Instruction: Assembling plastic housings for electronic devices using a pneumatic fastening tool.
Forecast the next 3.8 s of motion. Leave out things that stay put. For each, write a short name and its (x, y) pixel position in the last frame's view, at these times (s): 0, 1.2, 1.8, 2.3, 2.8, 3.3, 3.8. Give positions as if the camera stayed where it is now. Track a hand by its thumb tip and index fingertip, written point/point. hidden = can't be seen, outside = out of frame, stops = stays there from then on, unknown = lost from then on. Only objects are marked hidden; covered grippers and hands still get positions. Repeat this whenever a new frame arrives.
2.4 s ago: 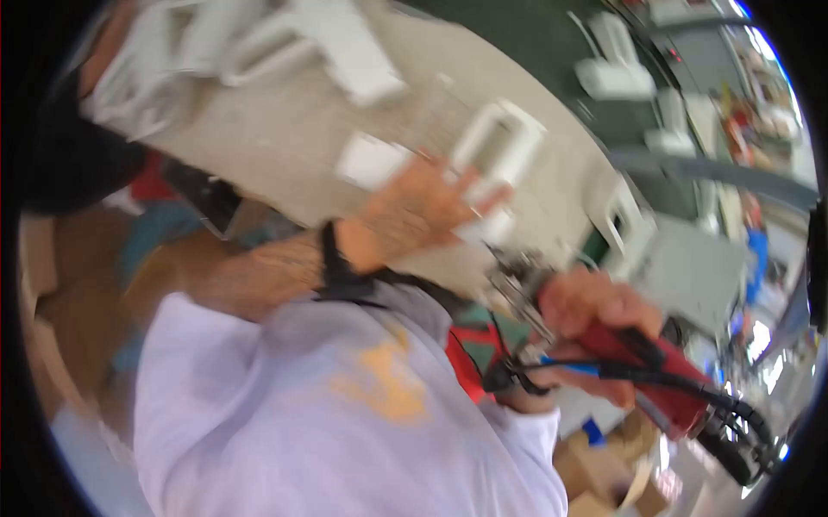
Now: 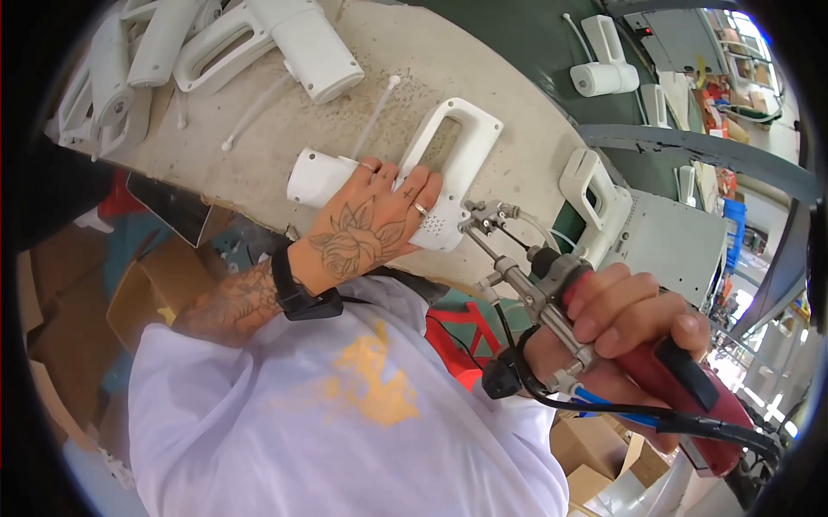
red pneumatic screwdriver: (653, 366) (677, 335) (663, 238) (668, 224) (664, 201) (606, 135) (668, 288)
white plastic housing with handle: (408, 191) (383, 225) (384, 225) (381, 223) (374, 228) (379, 230) (414, 184)
left hand: (412, 237)/(433, 176) (387, 264)/(408, 210) (382, 264)/(409, 211) (384, 268)/(410, 211) (331, 249)/(360, 187) (327, 246)/(360, 190) (375, 217)/(387, 159)
right hand: (654, 467)/(698, 319) (677, 438)/(726, 266) (690, 329)/(656, 166) (703, 316)/(662, 150) (701, 367)/(674, 104) (669, 203)/(553, 76) (699, 443)/(719, 185)

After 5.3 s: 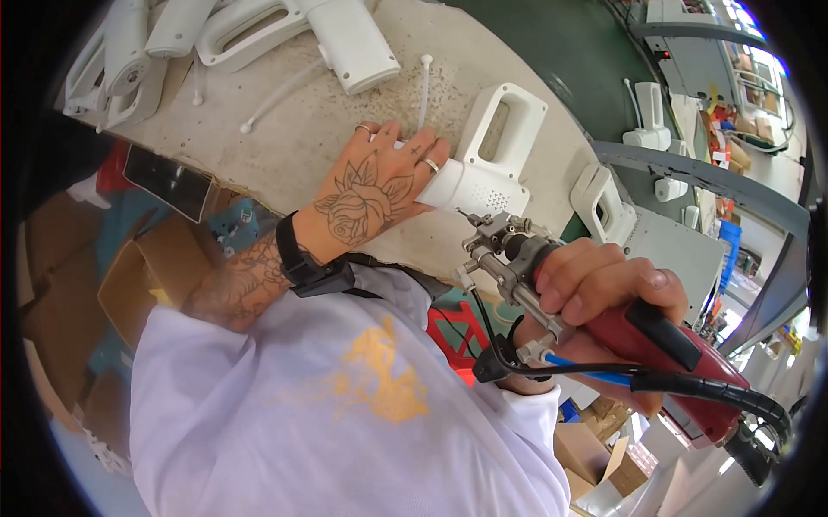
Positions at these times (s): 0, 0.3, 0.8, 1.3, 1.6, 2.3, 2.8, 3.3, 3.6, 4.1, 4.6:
red pneumatic screwdriver: (640, 343) (616, 319) (660, 396) (605, 264) (578, 240) (556, 417) (549, 380) (672, 386) (703, 312) stops
white plastic housing with handle: (463, 178) (465, 178) (490, 207) (460, 187) (456, 190) (469, 212) (476, 204) (565, 24) (623, 25) stops
left hand: (423, 199)/(440, 147) (422, 199)/(443, 145) (434, 226)/(460, 172) (413, 221)/(439, 169) (408, 217)/(437, 165) (410, 217)/(453, 169) (411, 215)/(452, 169) (495, 44)/(490, 6) outside outside (391, 20)/outside
right hand: (636, 444)/(662, 278) (618, 411)/(600, 269) (661, 487)/(723, 370) (654, 406)/(635, 191) (555, 260)/(575, 161) (589, 482)/(610, 322) (542, 433)/(526, 295) (655, 413)/(690, 298) (499, 476)/(491, 423) (321, 513)/(239, 470) (330, 380)/(305, 358)

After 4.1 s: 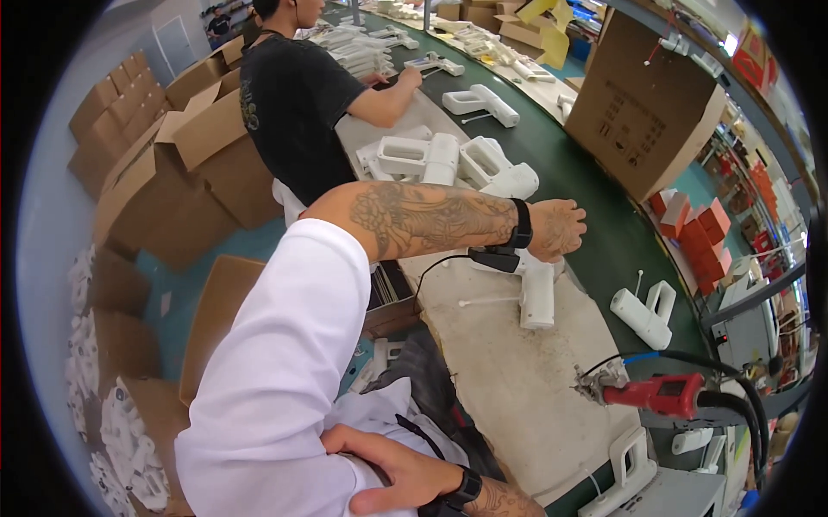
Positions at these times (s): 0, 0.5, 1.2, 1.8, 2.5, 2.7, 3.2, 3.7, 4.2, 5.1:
red pneumatic screwdriver: (653, 394) (653, 394) (653, 394) (642, 430) (638, 473) (642, 472) (629, 494) (628, 461) (623, 452) (631, 440)
white plastic housing with handle: (502, 181) (502, 181) (502, 181) (502, 181) (501, 182) (551, 214) (548, 394) (543, 394) (544, 394) (531, 399)
left hand: (557, 256)/(560, 238) (561, 297)/(565, 280) (546, 286)/(561, 272) (518, 233)/(516, 215) (507, 204)/(510, 160) (541, 235)/(581, 197) (521, 418)/(564, 415) (524, 425)/(567, 412) (525, 424)/(568, 408) (508, 430)/(547, 401)
right hand: (349, 510)/(303, 443) (411, 459)/(401, 439) (588, 484)/(634, 474) (624, 433)/(664, 419) (614, 466)/(648, 454) (629, 473)/(653, 455) outside/(650, 491) outside/(639, 459) outside/(616, 455) outside/(647, 438)

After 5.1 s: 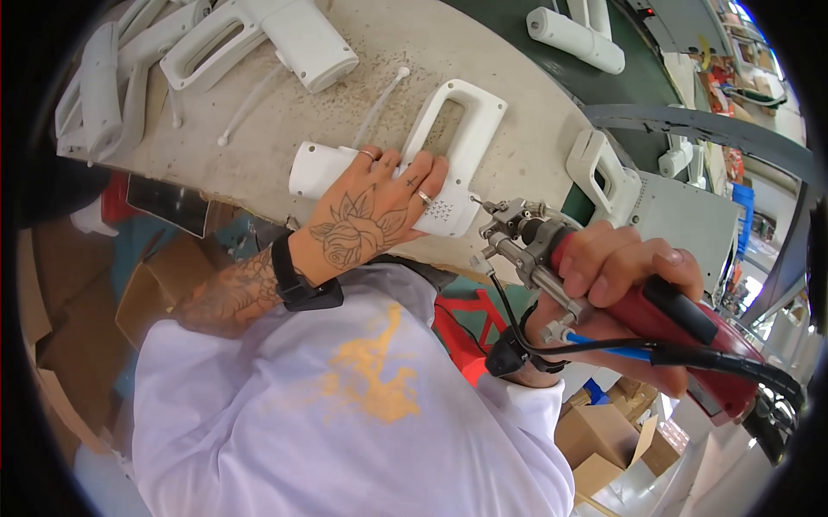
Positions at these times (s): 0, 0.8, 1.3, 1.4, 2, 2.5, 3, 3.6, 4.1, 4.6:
red pneumatic screwdriver: (647, 314) (668, 328) (635, 258) (627, 261) (696, 282) (666, 204) (714, 280) (638, 138) (628, 113) (649, 235)
white plastic housing with handle: (408, 178) (405, 180) (397, 179) (398, 180) (391, 217) (389, 212) (387, 215) (379, 214) (385, 214) (417, 177)
left hand: (415, 224)/(437, 161) (415, 223)/(436, 160) (416, 225)/(440, 161) (416, 224)/(438, 162) (391, 244)/(419, 199) (393, 239)/(421, 200) (396, 253)/(420, 200) (349, 245)/(372, 180) (352, 241)/(372, 181) (394, 206)/(408, 147)
right hand: (662, 424)/(673, 259) (679, 458)/(728, 270) (663, 381)/(634, 202) (662, 379)/(630, 209) (719, 418)/(743, 216) (698, 323)/(661, 149) (727, 419)/(762, 192) (721, 291)/(629, 58) (707, 221)/(587, 39) (679, 401)/(662, 148)

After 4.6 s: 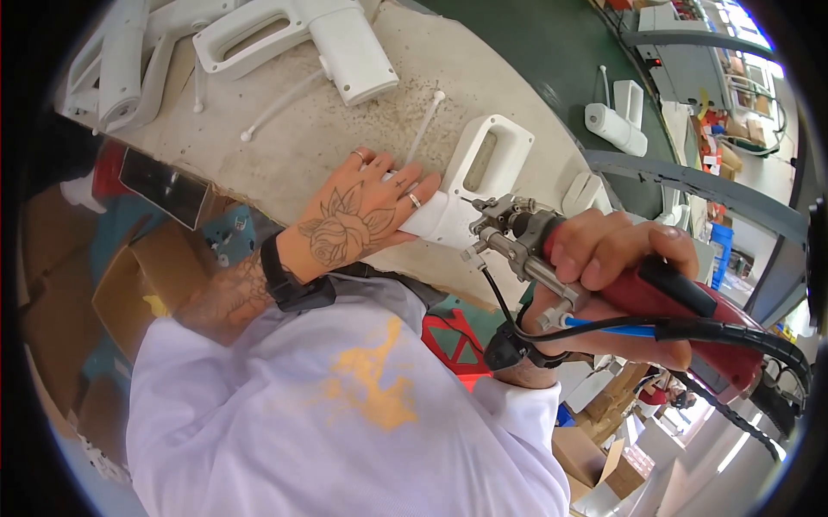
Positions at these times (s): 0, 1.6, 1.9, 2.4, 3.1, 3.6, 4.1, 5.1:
red pneumatic screwdriver: (653, 295) (591, 344) (606, 351) (636, 361) (610, 265) (616, 386) (584, 352) (581, 193)
white plastic housing with handle: (440, 207) (460, 197) (459, 199) (477, 222) (469, 218) (483, 220) (482, 221) (565, 24)
left hand: (409, 229)/(432, 176) (421, 219)/(447, 170) (418, 221)/(452, 168) (407, 238)/(432, 184) (400, 233)/(431, 185) (403, 233)/(443, 188) (401, 231)/(441, 187) (495, 96)/(510, 64)
right hand: (662, 406)/(670, 235) (584, 427)/(574, 301) (605, 443)/(607, 306) (636, 469)/(685, 323) (602, 347)/(541, 171) (585, 502)/(614, 365) (547, 450)/(518, 310) (448, 371)/(449, 363)

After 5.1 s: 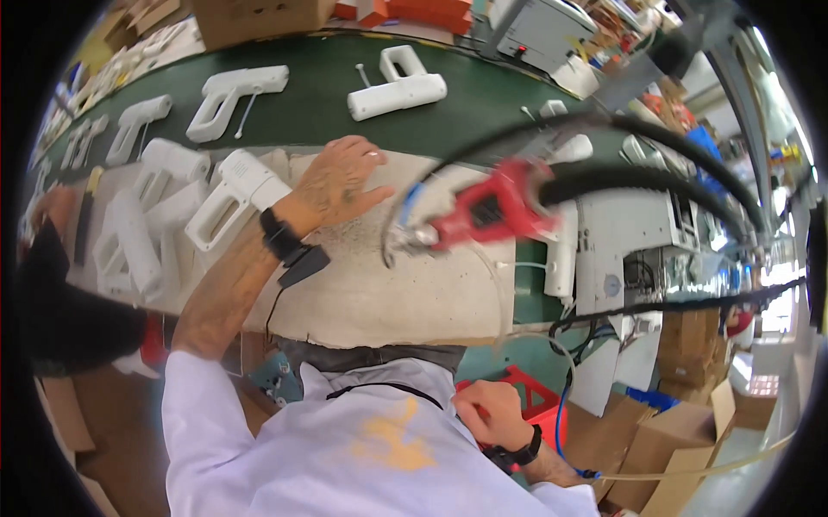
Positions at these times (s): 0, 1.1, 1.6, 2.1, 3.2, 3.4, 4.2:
red pneumatic screwdriver: (492, 209) (492, 209) (492, 209) (492, 209) (522, 222) (544, 243) (576, 281)
white plastic housing with handle: (237, 90) (237, 90) (237, 90) (237, 90) (237, 90) (237, 90) (273, 93)
left hand: (382, 187)/(379, 158) (306, 222)/(307, 194) (305, 228)/(308, 196) (302, 223)/(305, 193) (84, 155)/(62, 154) (76, 183)/(55, 192) (274, 110)/(266, 104)
right hand: (463, 409)/(463, 402) (460, 424)/(459, 417) (451, 441)/(447, 434) (455, 434)/(452, 433) (474, 216)/(506, 145) (476, 215)/(513, 166) (563, 273)/(538, 207)

